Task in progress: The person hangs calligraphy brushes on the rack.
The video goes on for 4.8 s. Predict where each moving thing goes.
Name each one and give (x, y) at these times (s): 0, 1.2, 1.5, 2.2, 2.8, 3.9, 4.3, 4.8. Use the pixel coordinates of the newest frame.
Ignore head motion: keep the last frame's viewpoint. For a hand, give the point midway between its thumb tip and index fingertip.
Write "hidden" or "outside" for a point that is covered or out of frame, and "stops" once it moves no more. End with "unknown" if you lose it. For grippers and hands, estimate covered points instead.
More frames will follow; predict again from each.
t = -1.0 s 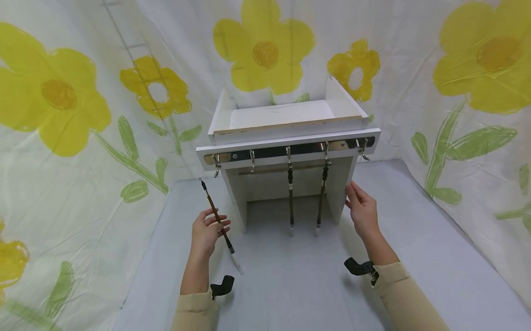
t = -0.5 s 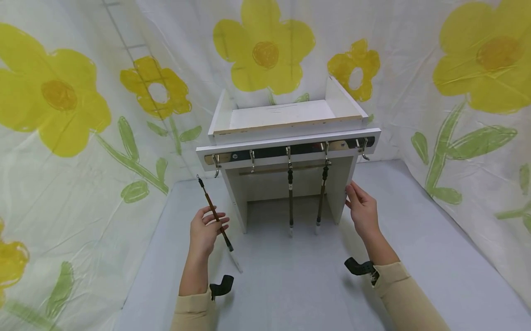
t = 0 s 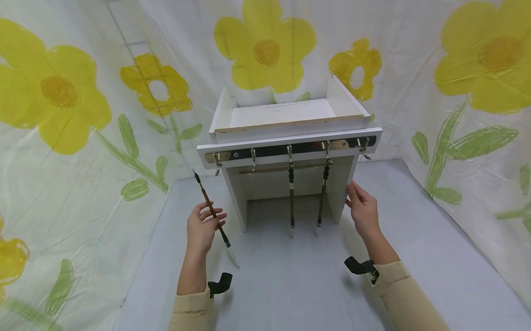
brown-handled calligraphy brush: (213, 212) (206, 208) (204, 205) (202, 204) (202, 200) (211, 193) (217, 194) (225, 194)
left hand: (212, 209) (205, 207) (204, 205) (203, 202) (203, 199) (216, 199) (222, 201) (229, 202)

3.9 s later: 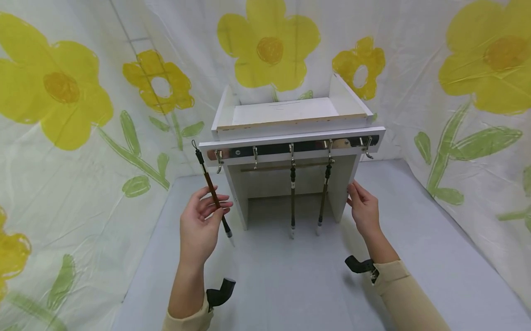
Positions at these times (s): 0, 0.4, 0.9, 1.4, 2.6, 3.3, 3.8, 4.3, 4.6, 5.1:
brown-handled calligraphy brush: (212, 191) (218, 192) (226, 192) (235, 195) (247, 202) (252, 208) stops
left hand: (217, 197) (224, 199) (230, 200) (238, 202) (249, 209) (252, 216) (253, 217) (252, 217) stops

